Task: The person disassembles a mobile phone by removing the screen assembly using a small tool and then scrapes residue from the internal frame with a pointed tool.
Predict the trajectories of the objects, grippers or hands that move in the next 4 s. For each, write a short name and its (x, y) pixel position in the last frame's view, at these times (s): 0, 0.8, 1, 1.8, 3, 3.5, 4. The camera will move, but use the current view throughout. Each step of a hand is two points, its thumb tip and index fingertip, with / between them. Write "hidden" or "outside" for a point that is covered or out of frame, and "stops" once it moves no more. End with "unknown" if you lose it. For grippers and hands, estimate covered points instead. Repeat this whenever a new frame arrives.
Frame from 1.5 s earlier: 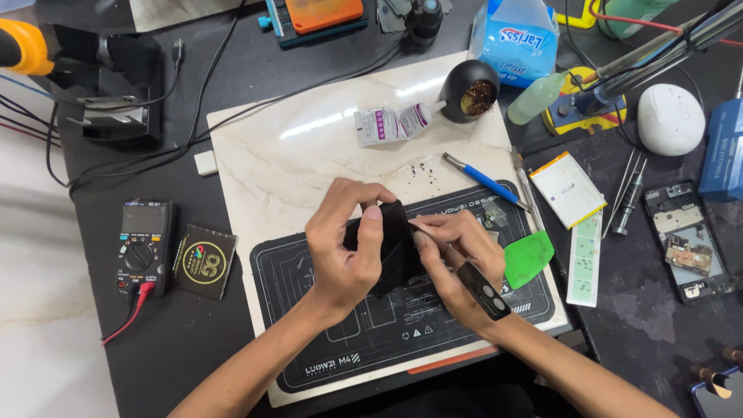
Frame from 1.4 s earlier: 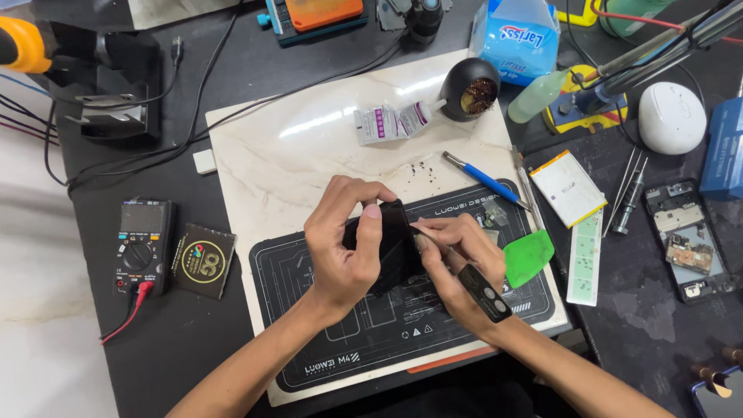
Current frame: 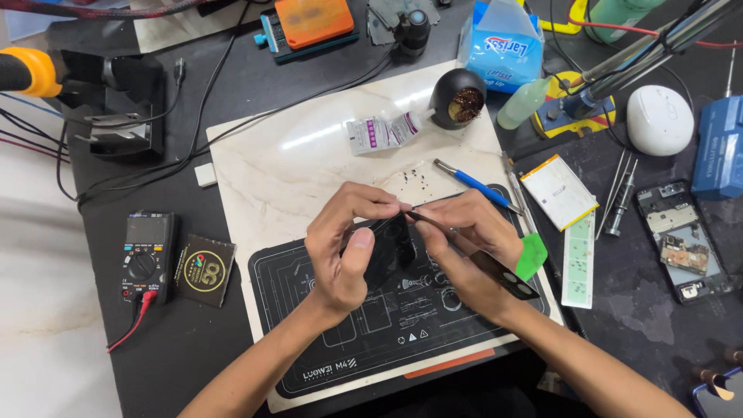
flat metal pry blade with black handle: (477, 258) (469, 258) (468, 262) (460, 264) (500, 275) (476, 256) (472, 253)
right hand: (423, 229)/(426, 216) (420, 232)/(423, 220) (415, 231)/(423, 220) (411, 236)/(417, 227) (441, 254)/(443, 249) (416, 231)/(418, 217) (416, 231)/(417, 216)

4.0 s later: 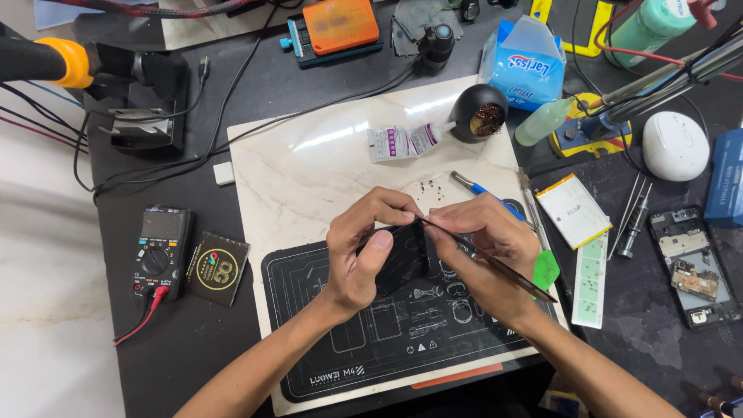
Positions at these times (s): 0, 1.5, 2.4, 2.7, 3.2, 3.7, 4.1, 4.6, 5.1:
black phone screen assembly: (403, 258) (393, 254) (375, 250) (372, 264) (383, 292) (384, 299) (406, 287) (406, 279) (407, 298)
phone frame with grey metal plate: (404, 254) (395, 252) (379, 249) (375, 263) (386, 290) (388, 298) (406, 287) (406, 279) (407, 298)
flat metal pry blade with black handle: (491, 261) (478, 281) (479, 279) (499, 324) (514, 365) (514, 380) (513, 303) (490, 260) (489, 257)
left hand: (386, 237)/(405, 225) (373, 215)/(396, 222) (325, 179)/(360, 202) (292, 164)/(349, 211) (301, 176)/(364, 229) (306, 176)/(367, 235) (353, 183)/(398, 229) (376, 177)/(404, 221) (406, 198)/(420, 243)
right hand: (434, 237)/(437, 222) (429, 261)/(433, 260) (433, 286)/(435, 283) (434, 320)/(433, 317) (437, 349)/(438, 337) (434, 359)/(442, 345) (443, 302)/(442, 286) (448, 269)/(454, 267) (445, 268)/(449, 264)

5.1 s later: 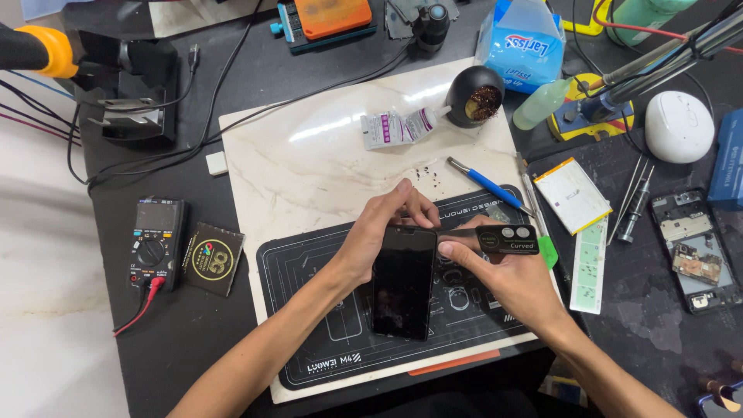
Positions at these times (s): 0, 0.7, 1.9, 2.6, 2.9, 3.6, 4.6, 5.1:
black phone screen assembly: (404, 282) (396, 295) (398, 301) (402, 304) (404, 305) (437, 270) (414, 225) (406, 230)
phone frame with grey metal plate: (404, 282) (396, 295) (398, 301) (402, 304) (404, 305) (437, 270) (414, 222) (406, 225)
flat metal pry blade with black handle: (488, 240) (477, 240) (481, 244) (480, 255) (472, 256) (497, 226) (503, 238) (487, 242)
left hand: (402, 181)/(417, 227) (407, 185)/(432, 248) (417, 195)/(440, 253) (426, 214)/(445, 255) (434, 211)/(454, 249) (454, 308)/(423, 236) (408, 245)/(374, 184) (408, 254)/(368, 185)
right hand: (442, 252)/(447, 248) (451, 257)/(457, 258) (452, 267)/(455, 251) (450, 277)/(457, 273) (445, 278)/(443, 263) (468, 241)/(470, 227) (476, 254)/(477, 237) (464, 253)/(465, 237)

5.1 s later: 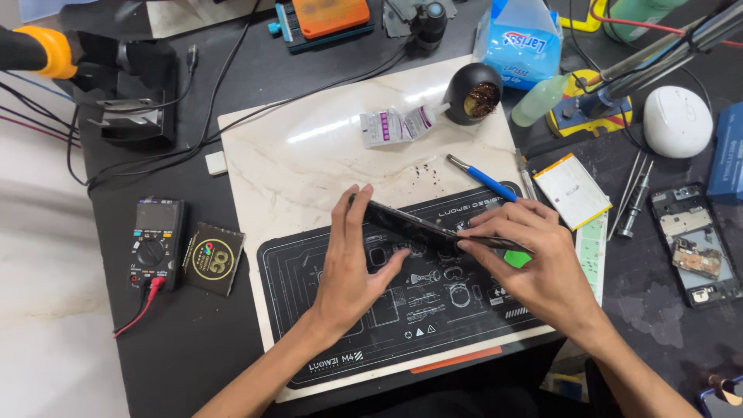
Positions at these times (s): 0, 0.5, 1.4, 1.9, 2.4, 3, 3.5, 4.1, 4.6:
black phone screen assembly: (406, 229) (404, 226) (400, 223) (400, 222) (398, 226) (405, 229) (427, 229) (447, 235) (456, 241)
phone frame with grey metal plate: (406, 224) (405, 221) (401, 219) (400, 218) (398, 221) (405, 224) (427, 226) (447, 235) (456, 241)
flat metal pry blade with black handle: (488, 240) (482, 238) (464, 229) (446, 222) (423, 215) (434, 214) (508, 229) (518, 220) (526, 218)
left hand: (408, 253)/(367, 185) (414, 259)/(394, 195) (417, 262)/(392, 196) (418, 262)/(391, 196) (417, 265)/(390, 196) (417, 265)/(368, 188) (404, 255)/(374, 179) (432, 269)/(471, 197) (448, 284)/(472, 208)
right hand: (465, 251)/(466, 235) (461, 250)/(459, 232) (440, 238)/(438, 222) (425, 235)/(425, 219) (406, 230)/(404, 214) (421, 231)/(419, 214) (496, 243)/(493, 226) (504, 225)/(501, 223) (511, 224)/(505, 222)

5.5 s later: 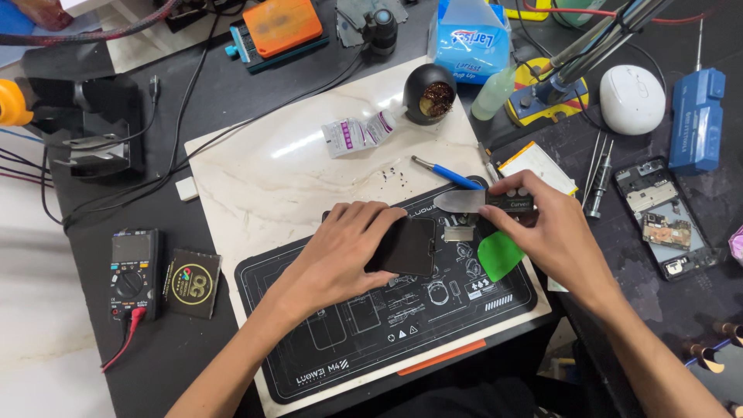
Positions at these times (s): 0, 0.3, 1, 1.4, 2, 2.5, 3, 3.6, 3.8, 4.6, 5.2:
black phone screen assembly: (401, 244) (398, 246) (381, 245) (380, 241) (376, 243) (380, 245) (387, 242) (401, 233) (405, 226) (396, 229) (403, 214)
phone frame with grey metal plate: (401, 244) (398, 246) (379, 248) (376, 247) (371, 248) (371, 253) (364, 278) (349, 248) (346, 243) (352, 245) (345, 232)
flat metal pry blade with black handle: (485, 201) (463, 208) (474, 210) stops
left hand: (390, 284)/(397, 212) (388, 287)/(397, 214) (361, 288)/(347, 192) (355, 285)/(327, 187) (361, 285)/(350, 201) (360, 291)/(353, 205) (350, 298)/(353, 209) (344, 284)/(339, 201) (342, 277)/(336, 196) (336, 268)/(338, 197) (323, 226)/(335, 194)
right hand: (485, 211)/(496, 193) (452, 258)/(463, 203) (419, 282)/(410, 212) (424, 283)/(421, 213) (412, 295)/(416, 229) (419, 299)/(421, 229) (423, 296)/(423, 223) (438, 285)/(431, 221) (444, 278)/(431, 220) (437, 281)/(427, 224) (447, 266)/(435, 231)

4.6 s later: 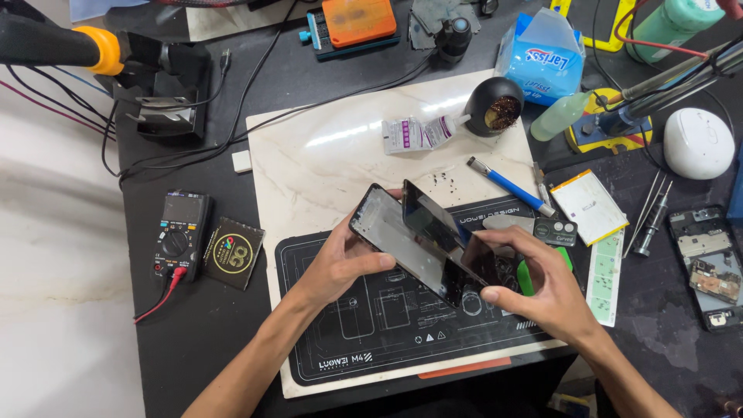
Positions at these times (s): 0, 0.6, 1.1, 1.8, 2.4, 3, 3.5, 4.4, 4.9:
black phone screen assembly: (448, 236) (455, 223) (475, 237) (489, 209) (482, 213) (471, 210) (524, 192) (523, 209) (481, 257)
phone frame with grey metal plate: (407, 244) (403, 231) (454, 231) (474, 210) (470, 213) (440, 229) (400, 235) (413, 247) (414, 231)
left hand: (392, 264)/(398, 195) (387, 220)/(394, 193) (463, 215)/(434, 195) (460, 249)/(456, 234) (458, 240)/(435, 185) (437, 236)/(417, 170) (390, 218)/(400, 189) (419, 226)/(417, 191) (464, 234)/(481, 226)
right hand: (485, 294)/(479, 237) (494, 281)/(483, 245) (494, 272)/(462, 251) (512, 251)/(475, 247) (503, 256)/(477, 244) (498, 266)/(485, 239) (577, 244)/(503, 225) (593, 253)/(507, 235) (533, 286)/(502, 247)

